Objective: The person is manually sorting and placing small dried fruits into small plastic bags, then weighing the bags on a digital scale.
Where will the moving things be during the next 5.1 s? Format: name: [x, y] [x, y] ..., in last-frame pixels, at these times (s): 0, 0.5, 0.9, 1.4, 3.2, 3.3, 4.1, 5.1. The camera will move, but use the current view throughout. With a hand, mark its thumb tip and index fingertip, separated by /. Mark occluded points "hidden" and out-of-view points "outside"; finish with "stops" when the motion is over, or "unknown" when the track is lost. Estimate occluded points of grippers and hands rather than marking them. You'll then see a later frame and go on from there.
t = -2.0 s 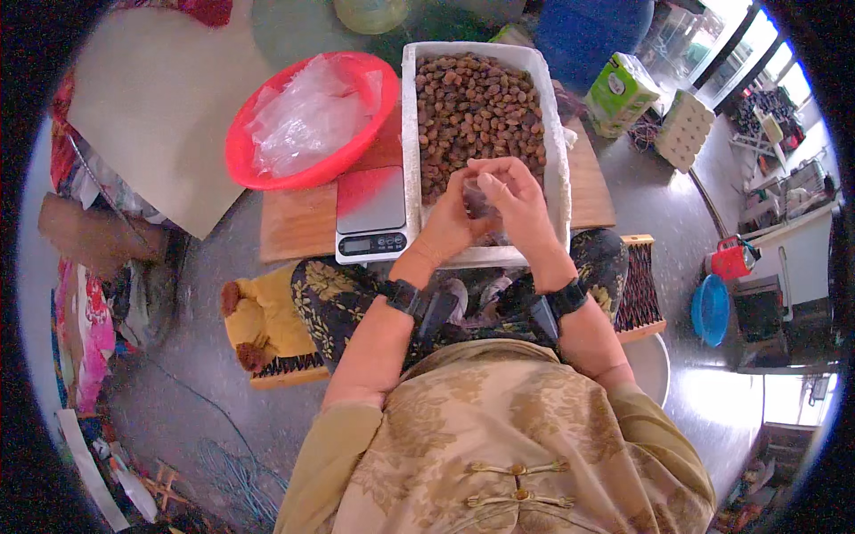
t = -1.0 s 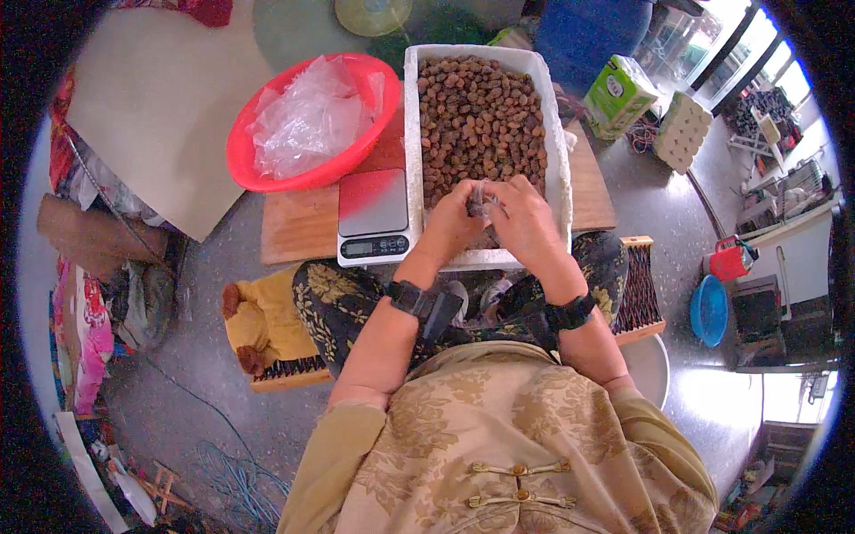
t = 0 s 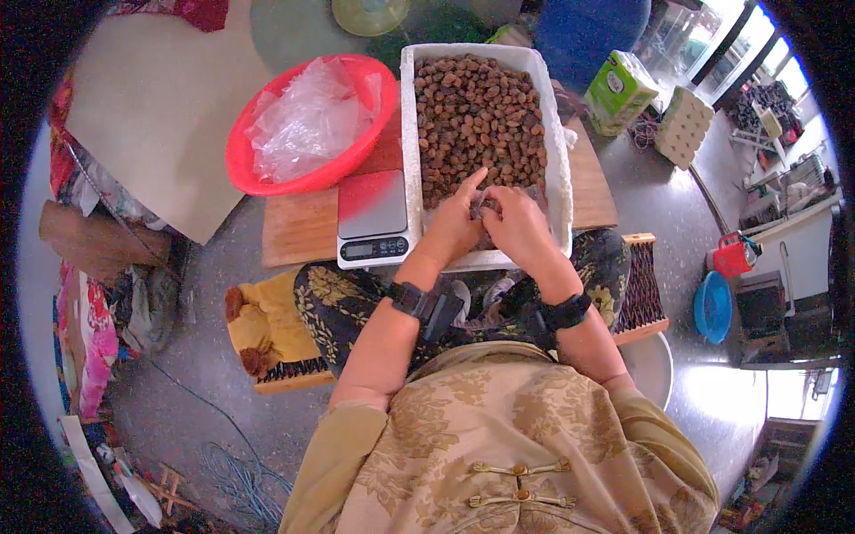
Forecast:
small clear plastic bag of dried fruits: [482, 206] [486, 207] [489, 209] [487, 209] [456, 197] [455, 197] [473, 203] [481, 210]
left hand: [486, 218]/[482, 169] [493, 222]/[492, 171] [492, 227]/[492, 173] [495, 227]/[494, 191] [432, 170]/[454, 167] [433, 170]/[455, 167] [488, 223]/[486, 190] [482, 222]/[485, 190]

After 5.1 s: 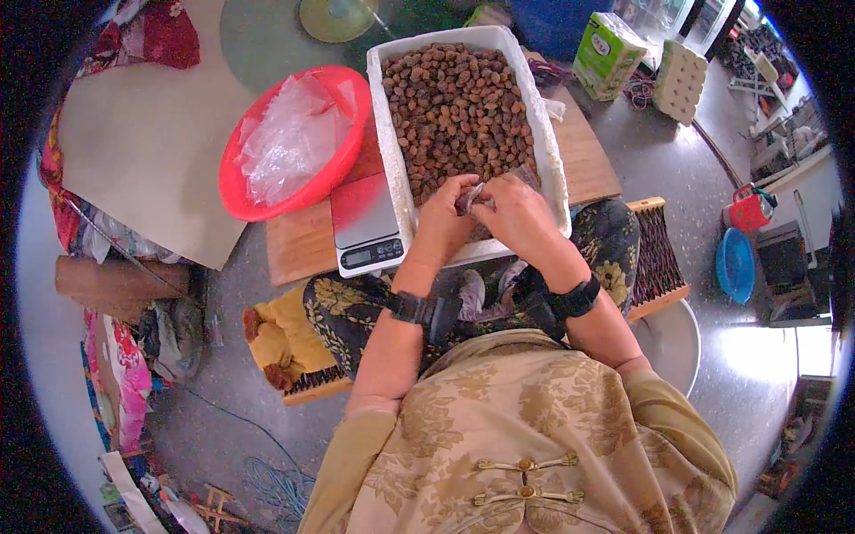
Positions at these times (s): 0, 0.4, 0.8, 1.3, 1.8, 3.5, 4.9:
small clear plastic bag of dried fruits: [472, 200] [473, 197] [454, 197] [397, 176] [350, 196] [348, 215] [575, 148]
left hand: [475, 211]/[473, 179] [482, 212]/[474, 184] [444, 176]/[448, 176] [384, 161]/[386, 153] [338, 184]/[333, 182] [323, 211]/[325, 215] [466, 203]/[467, 197]
right hand: [479, 206]/[483, 198] [495, 177]/[492, 189] [511, 170]/[504, 173] [486, 187]/[485, 187] [486, 191]/[486, 190] [484, 194]/[480, 193] [583, 146]/[588, 147]

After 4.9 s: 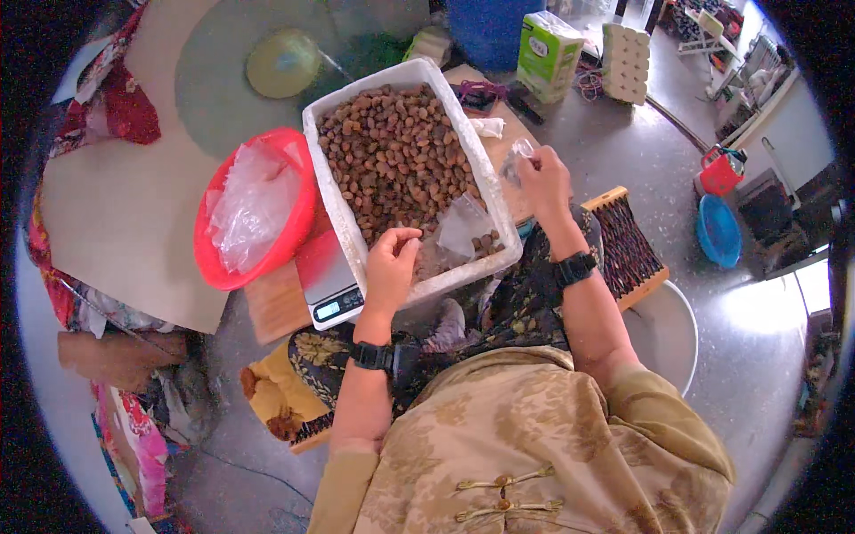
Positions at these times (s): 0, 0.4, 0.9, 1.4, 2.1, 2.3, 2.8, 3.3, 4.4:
small clear plastic bag of dried fruits: [516, 163] [506, 182] stops
small clear plastic bag: [462, 224] [462, 224] [462, 225] [435, 221] [421, 239] stops
left hand: [417, 241]/[418, 235] [422, 240]/[423, 237] [448, 232]/[438, 235] [419, 228]/[409, 232] [415, 219]/[403, 213] [408, 218]/[409, 219] [418, 222]/[409, 211] [422, 220]/[415, 224] [416, 226]/[422, 218]
right hand: [523, 158]/[530, 158] [502, 183]/[500, 182] [498, 177]/[498, 173] [458, 198]/[459, 209] [429, 221]/[434, 216] [430, 219]/[434, 216] [437, 217]/[442, 216] [435, 223]/[437, 219] [425, 266]/[413, 206]

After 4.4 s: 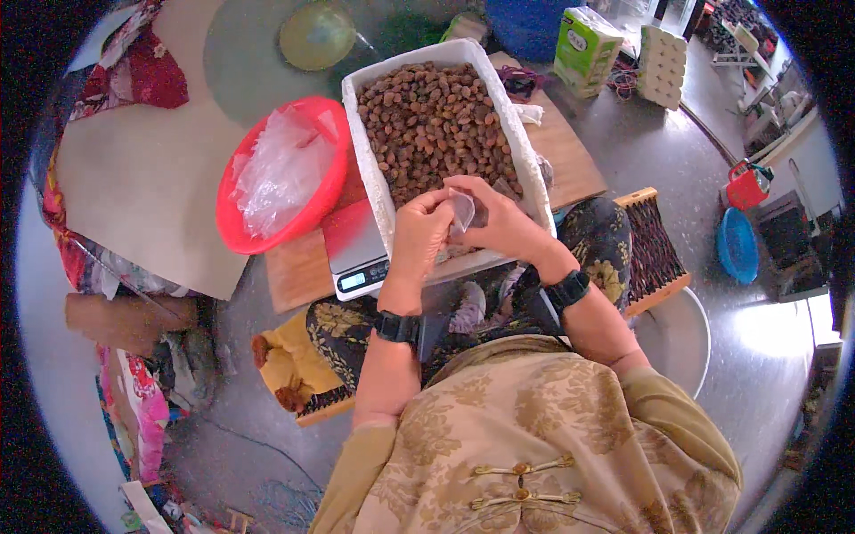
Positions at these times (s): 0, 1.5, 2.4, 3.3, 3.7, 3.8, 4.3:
small clear plastic bag: [460, 214] [478, 202] [473, 200] [467, 219] [472, 221] [473, 220] [480, 208]
left hand: [450, 203]/[457, 196] [436, 232]/[430, 213] [439, 203]/[435, 192] [449, 197]/[448, 187] [476, 241]/[474, 187] [477, 238]/[473, 186] [472, 216]/[479, 204]
right hand: [457, 244]/[450, 183] [473, 212]/[469, 198] [470, 216]/[465, 196] [478, 203]/[486, 199] [489, 205]/[495, 203] [487, 206]/[495, 206] [466, 249]/[462, 176]

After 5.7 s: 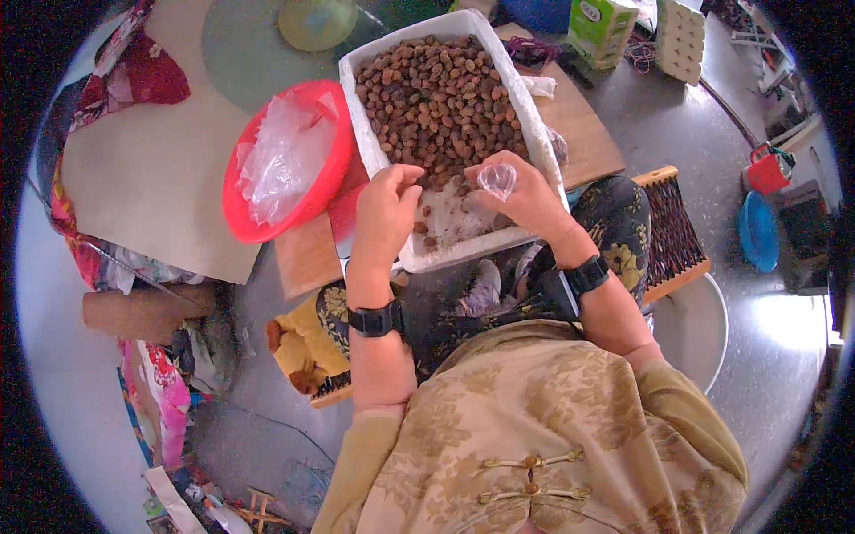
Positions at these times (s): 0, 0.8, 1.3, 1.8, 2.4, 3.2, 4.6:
left hand: [421, 188]/[421, 171] [432, 220]/[436, 213] [449, 187]/[442, 178] [484, 175]/[473, 168] [480, 170]/[486, 160] [466, 208]/[472, 180] [482, 179]/[486, 163]

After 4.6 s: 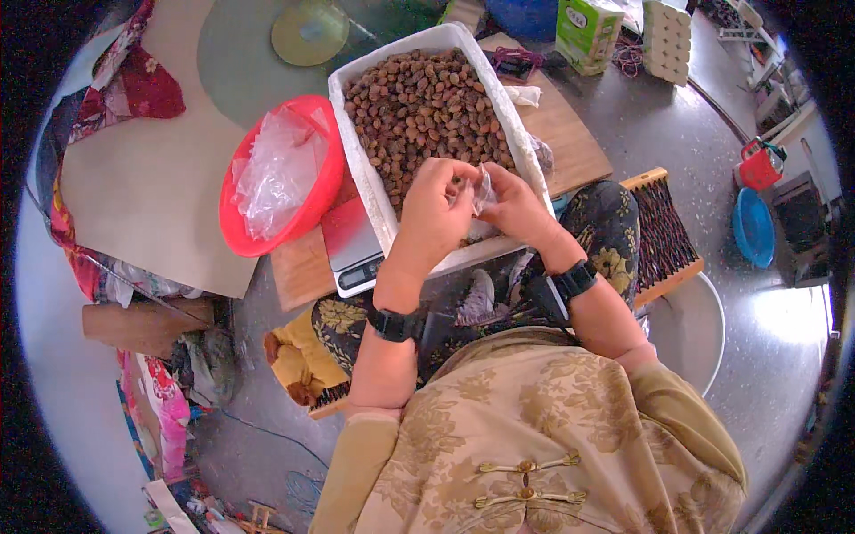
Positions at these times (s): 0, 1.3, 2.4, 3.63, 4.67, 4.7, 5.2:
left hand: [468, 189]/[471, 174] [450, 170]/[448, 163] [449, 198]/[440, 178] [481, 182]/[487, 174] [465, 231]/[464, 222] [467, 231]/[467, 222] [446, 203]/[439, 195]

